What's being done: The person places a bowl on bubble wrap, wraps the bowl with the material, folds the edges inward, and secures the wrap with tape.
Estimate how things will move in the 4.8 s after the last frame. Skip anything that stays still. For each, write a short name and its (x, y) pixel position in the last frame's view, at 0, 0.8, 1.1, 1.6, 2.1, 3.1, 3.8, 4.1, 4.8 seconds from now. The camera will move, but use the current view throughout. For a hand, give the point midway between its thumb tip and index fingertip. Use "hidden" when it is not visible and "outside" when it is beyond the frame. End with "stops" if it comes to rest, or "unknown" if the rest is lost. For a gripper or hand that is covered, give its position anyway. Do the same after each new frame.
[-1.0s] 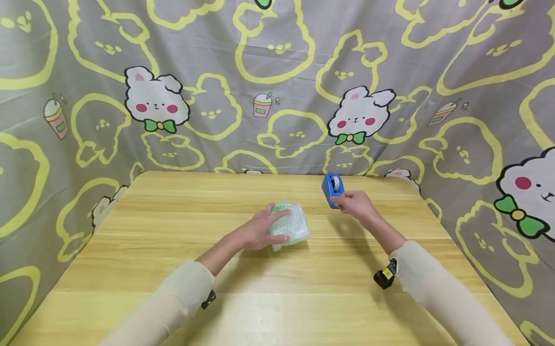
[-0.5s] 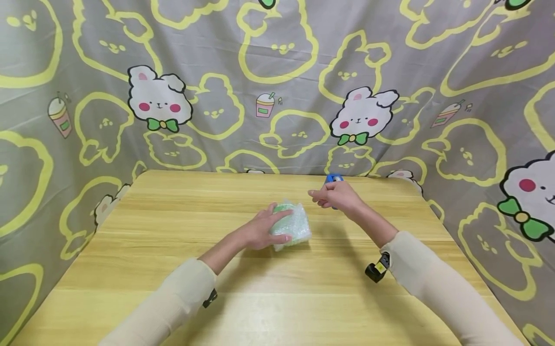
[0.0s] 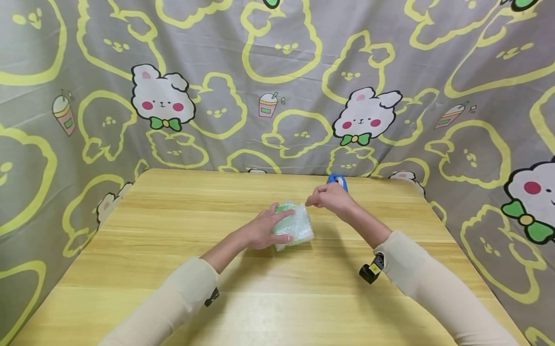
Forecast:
strip of clear tape: (303, 207) (293, 210) (292, 213) (294, 215) (295, 213) (301, 208) (303, 211) stops
right hand: (310, 206) (300, 209) (299, 212) (301, 215) (304, 215) (312, 205) (316, 209) (315, 213) (311, 218)

